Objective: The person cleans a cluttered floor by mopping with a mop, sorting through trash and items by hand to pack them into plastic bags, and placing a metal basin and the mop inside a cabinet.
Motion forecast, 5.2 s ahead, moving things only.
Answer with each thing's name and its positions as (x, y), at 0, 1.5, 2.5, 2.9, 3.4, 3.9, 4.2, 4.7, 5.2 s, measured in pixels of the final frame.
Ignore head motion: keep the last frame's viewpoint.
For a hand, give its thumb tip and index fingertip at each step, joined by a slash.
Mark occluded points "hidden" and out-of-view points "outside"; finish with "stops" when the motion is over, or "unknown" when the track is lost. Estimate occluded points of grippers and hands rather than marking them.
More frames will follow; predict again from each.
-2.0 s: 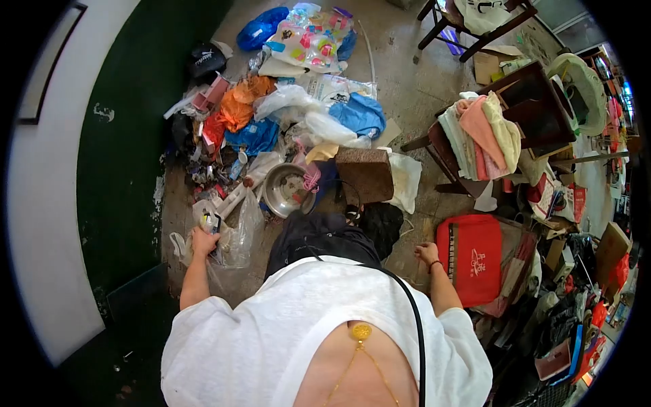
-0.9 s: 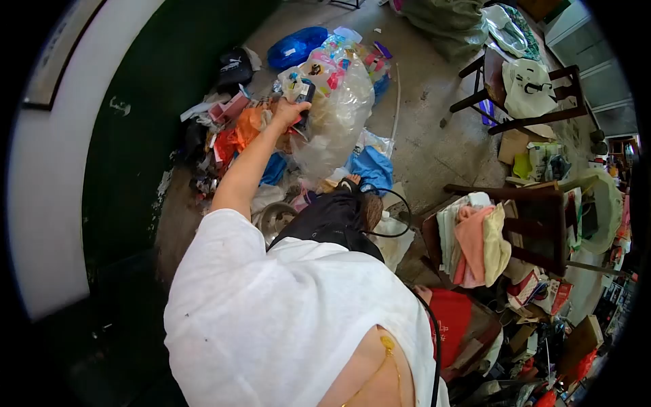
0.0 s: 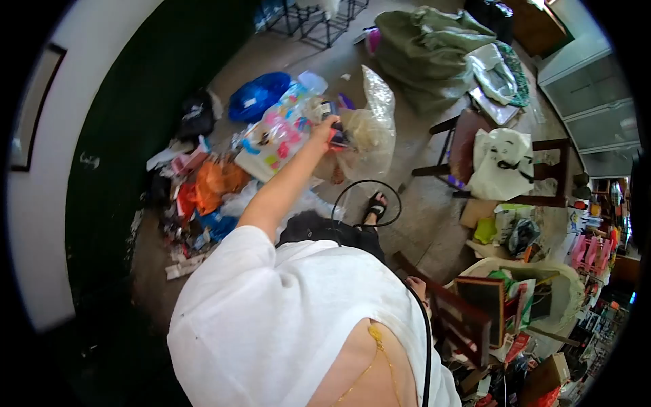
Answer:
clear plastic bag bunched with small trash: (364, 132) (470, 30) (434, 24) (422, 21) (422, 21) (422, 21) (422, 21) (422, 21) hidden
large green woven sack: (427, 56) (427, 56) (449, 50) (443, 58) (430, 53) (442, 25) (426, 43) (383, 54) (383, 54)
left hand: (338, 117)/(336, 121) outside/(461, 6) (435, 20)/(428, 17) (426, 32)/(418, 33) outside outside (376, 5)/(372, 4) (332, 110)/(333, 115) (285, 65)/(287, 67)
right hand: (409, 278)/(408, 277) (455, 37)/(456, 33) (499, 33)/(499, 33) (495, 35)/(496, 36) (464, 14)/(468, 10) outside (477, 4)/(480, 8) outside outside

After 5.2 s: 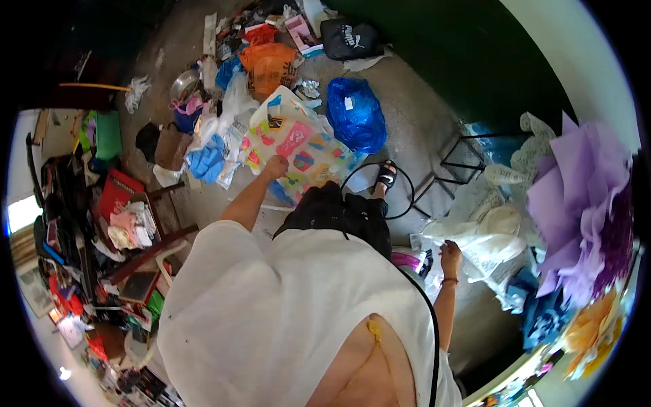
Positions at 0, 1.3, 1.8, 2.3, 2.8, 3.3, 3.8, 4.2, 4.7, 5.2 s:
black Puma bag: (350, 40) (350, 40) (350, 40) (348, 40) (334, 37) (330, 45) (335, 46) (334, 44) (335, 43) (329, 41)
left hand: (288, 165)/(289, 167) (303, 79)/(305, 83) (329, 68)/(330, 70) (323, 54)/(324, 55) (311, 52)/(311, 54) (318, 48)/(308, 45) (312, 47)/(309, 44) (315, 32)/(312, 32) (332, 45)/(326, 51) (323, 41)/(325, 43)
right hand: (444, 247)/(444, 243) (406, 38)/(406, 39) (374, 24)/(378, 27) (364, 35)/(369, 33) (334, 30)/(333, 30) (315, 68)/(311, 67) (343, 28)/(341, 22) (343, 37)/(344, 34) (341, 36)/(348, 36) (328, 24)/(331, 27)

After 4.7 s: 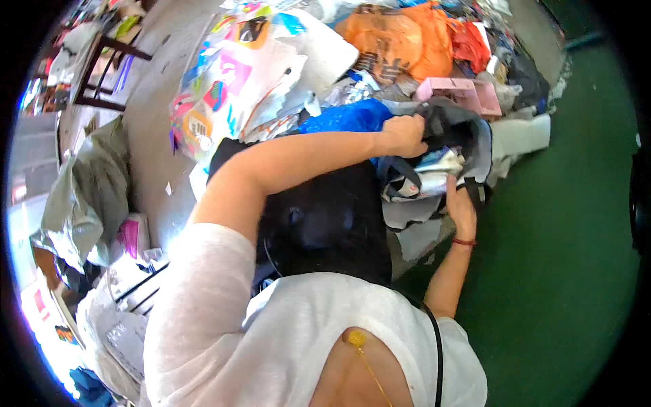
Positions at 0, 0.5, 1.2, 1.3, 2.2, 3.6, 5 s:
black Puma bag: (435, 158) (430, 146) (96, 180) (99, 205) (169, 207) stops
dark blue plastic bag: (346, 118) (346, 118) (346, 118) (346, 118) (330, 140) (349, 115) (334, 103)
white paper scrap: (419, 240) (419, 240) (419, 240) (419, 240) (419, 240) (419, 240) (415, 84)
crumpled clear plastic wad: hidden hidden hidden hidden hidden (325, 109) (282, 97)
left hand: (423, 148)/(412, 130) (434, 120)/(427, 128) (78, 180)/(87, 170) (99, 211)/(96, 212) (245, 133)/(225, 111) (312, 127)/(323, 115) (289, 126)/(289, 117)
right hand: (451, 175)/(451, 192) (486, 144)/(476, 153) (106, 110)/(89, 106) (92, 173)/(84, 172) (372, 137)/(400, 127) (382, 164)/(408, 150) (439, 89)/(438, 84)

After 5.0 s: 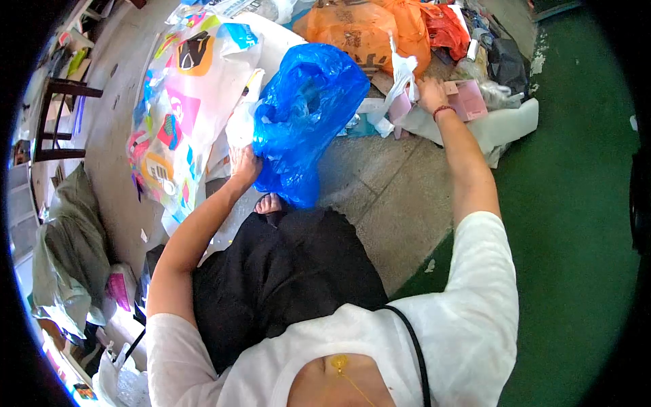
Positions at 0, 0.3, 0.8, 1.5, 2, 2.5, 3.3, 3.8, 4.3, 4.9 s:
dark blue plastic bag: (303, 120) (303, 120) (303, 122) (297, 119) (295, 121) (298, 126) (300, 128) (293, 127) (286, 146) (286, 146)
pink plastic organizer box: (448, 102) (408, 116) (378, 144) (380, 155) (426, 136) (416, 144) (404, 127) (417, 116) (377, 34) (119, 131)
white paper scrap: (397, 86) (424, 74) (401, 124) (377, 189) stops
crumpled clear plastic wad: (242, 124) (245, 108) (255, 107) (244, 106) (245, 104) (249, 114) (255, 110) (253, 117) (284, 130) (339, 155)
left hand: (255, 158)/(254, 147) (256, 151)/(252, 139) (264, 151)/(258, 135) (257, 146)/(250, 133) (258, 146)/(250, 135) (259, 156)/(253, 144) (265, 158)/(262, 151) (261, 161)/(257, 147) (290, 121)/(266, 91) (98, 168)/(107, 149)
right hand: (424, 88)/(422, 82) (438, 69)/(445, 76) (414, 132)/(416, 131) (384, 171)/(399, 168) (437, 154)/(430, 150) (409, 168)/(406, 173) (410, 160)/(420, 152) (440, 142)/(445, 133) (425, 77)/(420, 72) (251, 63)/(229, 93)

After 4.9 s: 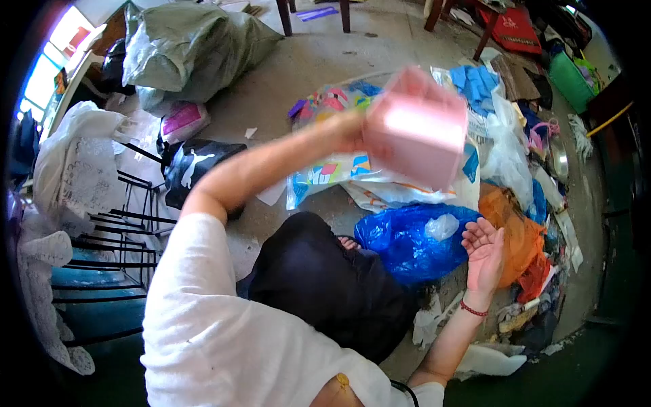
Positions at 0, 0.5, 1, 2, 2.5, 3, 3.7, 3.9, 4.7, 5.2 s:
dark blue plastic bag: (417, 242) (417, 242) (423, 237) (422, 269) (426, 285) stops
colorful printed plastic inflatable: (341, 132) (390, 138) (323, 95) (356, 111) stops
white bag with orange print: (397, 195) (397, 195) (397, 195) (417, 177) (400, 182) (397, 186) (406, 193) (410, 191) (380, 187) (388, 192)
left hand: (386, 113)/(398, 116) (398, 183)/(406, 144) (301, 54)/(299, 53) (382, 200)/(381, 199) (359, 229)/(361, 225) (348, 208)/(354, 207) (368, 215)/(378, 213) (380, 211)/(390, 210) (400, 196)/(419, 189) (423, 201)/(424, 193)
right hand: (505, 232)/(481, 220) (445, 264)/(456, 264) (413, 249)/(447, 246) (403, 295)/(409, 295) (425, 226)/(433, 222) (381, 234)/(390, 244) (435, 220)/(459, 215) (435, 225)/(442, 225) (394, 231)/(394, 224) (390, 239)/(406, 219)

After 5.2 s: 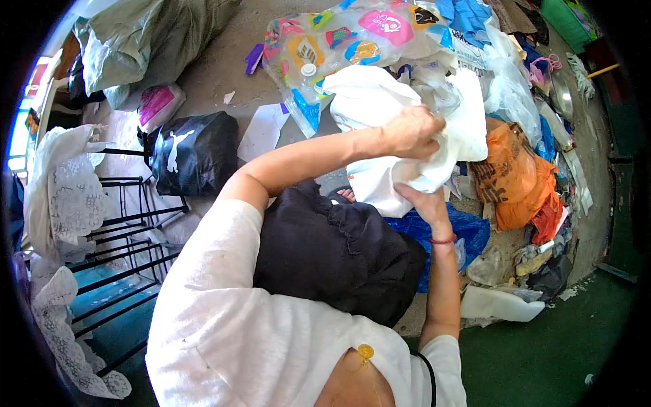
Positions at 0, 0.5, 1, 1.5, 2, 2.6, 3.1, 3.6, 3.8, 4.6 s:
white bag with orange print: (389, 137) (391, 135) (375, 143) (385, 149) (399, 132) (378, 144) (366, 142) (361, 141) (363, 139) (390, 145)
left hand: (431, 142)/(431, 133) (399, 138)/(405, 106) (360, 103)/(357, 92) (379, 123)/(386, 103) (375, 136)/(369, 84) (389, 161)/(401, 146) (408, 149)/(397, 145) (375, 178)/(407, 156) (368, 173)/(403, 151) (386, 152)/(395, 132)
right hand: (398, 190)/(412, 164) (405, 155)/(419, 137) (390, 168)/(404, 155) (403, 179)/(413, 165) (416, 167)/(418, 159) (420, 149)/(408, 146) (397, 161)/(434, 132) (386, 177)/(399, 155) (392, 180)/(406, 156) (475, 220)/(478, 216)

